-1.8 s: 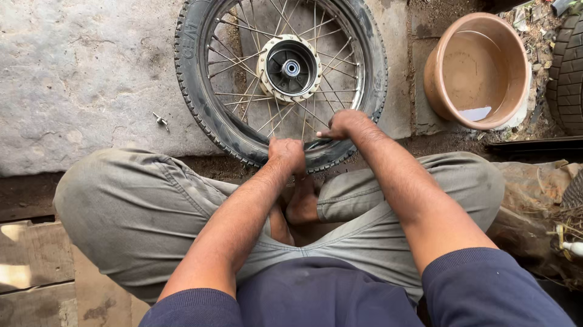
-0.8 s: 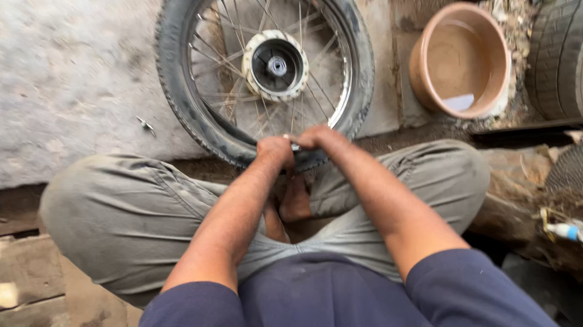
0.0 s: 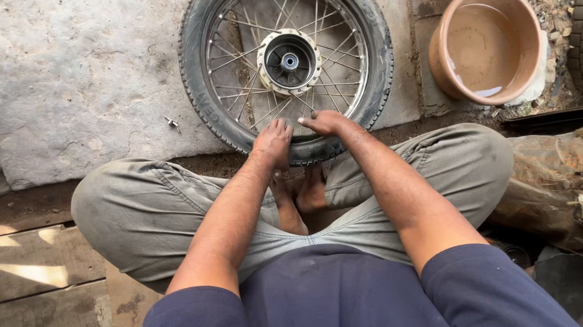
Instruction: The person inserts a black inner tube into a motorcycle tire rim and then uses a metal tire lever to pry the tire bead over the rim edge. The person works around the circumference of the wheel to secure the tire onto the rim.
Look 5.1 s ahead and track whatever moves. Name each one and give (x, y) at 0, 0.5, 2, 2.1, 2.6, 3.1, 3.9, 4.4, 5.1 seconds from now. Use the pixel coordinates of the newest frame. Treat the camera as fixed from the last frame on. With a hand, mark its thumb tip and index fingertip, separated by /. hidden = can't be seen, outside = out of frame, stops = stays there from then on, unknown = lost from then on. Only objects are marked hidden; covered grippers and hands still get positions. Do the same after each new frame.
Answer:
left hand: (282, 167)/(286, 132) (281, 170)/(281, 140) (257, 169)/(261, 153) (258, 168)/(263, 150) (263, 162)/(265, 148) (261, 169)/(263, 146) (290, 157)/(280, 135) (310, 161)/(305, 135) (288, 151)/(294, 133)
right hand: (297, 120)/(313, 116) (289, 133)/(310, 137) (296, 163)/(301, 151) (296, 157)/(300, 149) (298, 170)/(308, 151) (289, 147)/(302, 145) (340, 78)/(340, 84) (313, 127)/(331, 124) (311, 121)/(326, 121)

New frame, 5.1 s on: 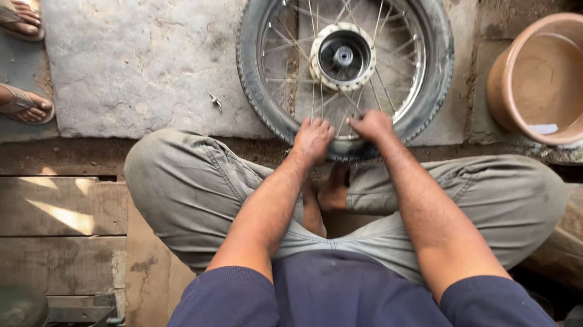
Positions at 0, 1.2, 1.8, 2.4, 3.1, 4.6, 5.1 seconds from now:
spoked motorcycle wheel with tire: (344, 56) (352, 55) (356, 72) (350, 73) (344, 76) (348, 82) (350, 88)
metal tire lever: hidden hidden (375, 236) (494, 179) (313, 92) (235, 75) (231, 88)
left hand: (319, 151)/(327, 134) (363, 145)/(361, 134) (303, 137)/(292, 123) (282, 64)/(259, 53) (267, 80)/(233, 67) (231, 90)/(237, 95) (229, 101)/(238, 118)
right hand: (347, 125)/(361, 127) outside (372, 259)/(383, 257) (495, 205)/(498, 209) (336, 115)/(335, 128) (208, 104)/(203, 104) (196, 112)/(195, 105)

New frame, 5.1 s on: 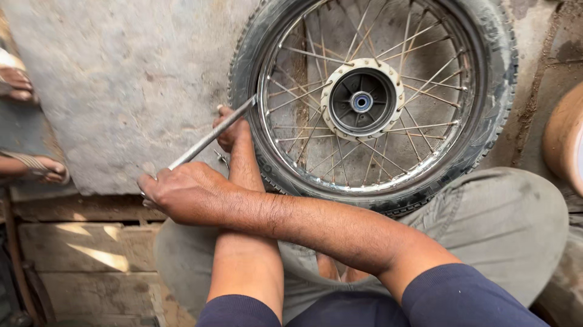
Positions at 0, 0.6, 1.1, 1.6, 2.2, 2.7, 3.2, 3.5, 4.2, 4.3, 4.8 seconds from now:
spoked motorcycle wheel with tire: (366, 100) (361, 102) (370, 103) (371, 106) (373, 104) (363, 97) (366, 83) (358, 98) (359, 87) (357, 88) (362, 90)
metal tire lever: (202, 144) (238, 66) (360, 99) (380, 143) (294, 230) (290, 236) (309, 240) (321, 220) (394, 181) (407, 170) (440, 147)
left hand: (219, 107)/(234, 120) (221, 121)/(221, 126) (229, 106)/(232, 117) (227, 100)/(234, 114) (225, 98)/(233, 107) (225, 85)/(229, 102) (226, 80)/(230, 90) (226, 152)/(251, 164) (225, 143)/(251, 156) (223, 144)/(250, 157) (226, 140)/(241, 151)
right hand: (161, 193)/(160, 183) outside/(213, 11) (431, 26)/(404, 53) (442, 96)/(425, 112) (287, 310)/(308, 294) outside/(278, 315) (319, 302)/(323, 257) (324, 239)/(328, 242) (394, 189)/(401, 173) (399, 177)/(416, 164) (421, 158)/(444, 137)

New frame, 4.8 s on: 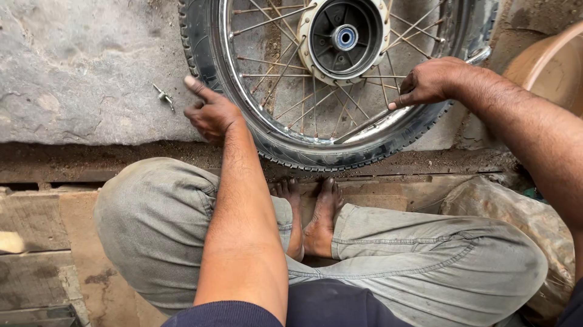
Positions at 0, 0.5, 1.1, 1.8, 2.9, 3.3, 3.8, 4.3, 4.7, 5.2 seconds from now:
metal tire lever: (405, 102) (383, 109) (400, 93) (386, 92) (423, 138) (406, 108) (390, 94) (385, 104) (373, 159) (379, 197)
left hand: (187, 82)/(201, 103) (196, 77)/(206, 105) (195, 77)/(208, 103) (196, 77)/(208, 104) (201, 77)/(202, 103) (198, 77)/(194, 103) (193, 74)/(199, 101) (197, 76)/(194, 104) (199, 81)/(205, 106) (207, 77)/(208, 100)
right hand: (391, 110)/(406, 94) (372, 111)/(384, 103) (389, 101)/(406, 86) (376, 105)/(396, 89) (460, 138)/(444, 135) (398, 113)/(413, 106) (388, 95)/(395, 82) (379, 115)/(394, 107) (378, 172)/(391, 168) (405, 222)/(386, 195)

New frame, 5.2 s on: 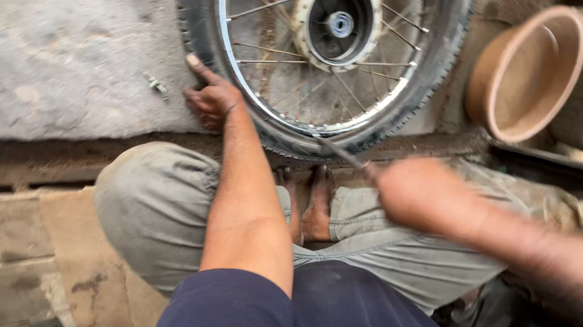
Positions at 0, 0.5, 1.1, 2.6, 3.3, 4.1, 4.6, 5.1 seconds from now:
spoked motorcycle wheel with tire: (332, 26) (322, 24) (319, 12) (315, 17) (319, 15) (319, 14) (310, 16) (317, 9)
metal tire lever: (369, 169) (349, 190) (339, 171) (399, 98) (394, 45) (371, 63) (421, 156) (393, 136)
left hand: (192, 61)/(193, 88) (183, 56)/(187, 84) (206, 103)/(242, 117) (205, 110)/(231, 129) (206, 110)/(238, 126) (204, 108)/(236, 123) (202, 106)/(223, 127) (182, 67)/(194, 83)
right hand: (395, 189)/(374, 167) (369, 225)/(372, 208) (350, 204)/(353, 197) (396, 108)/(410, 102) outside (364, 14)/(367, 38) (490, 172)/(464, 177) (440, 140)/(430, 140)

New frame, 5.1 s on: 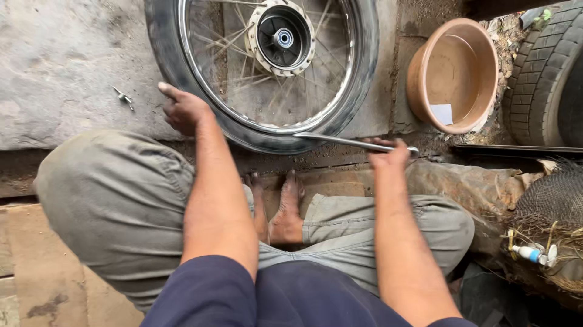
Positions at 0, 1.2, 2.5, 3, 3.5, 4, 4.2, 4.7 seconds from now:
spoked motorcycle wheel with tire: (271, 38) (277, 37) (278, 39) stops
metal tire lever: (357, 144) (312, 66) (301, 175) (311, 151) (344, 52) (319, 69) (316, 75) (307, 99)
left hand: (161, 85)/(174, 102) (188, 73)/(173, 100) (190, 68)/(168, 94) (207, 95)/(198, 130) (205, 92)/(201, 124) (203, 93)/(200, 123) (204, 95)/(205, 121) (203, 95)/(202, 125)
right hand: (398, 143)/(389, 143) (329, 16)/(329, 31) (313, 216)/(315, 198) (353, 154)/(341, 159) outside/(374, 17) (330, 10)/(325, 24) (323, 19)/(321, 28) (326, 84)/(323, 108)

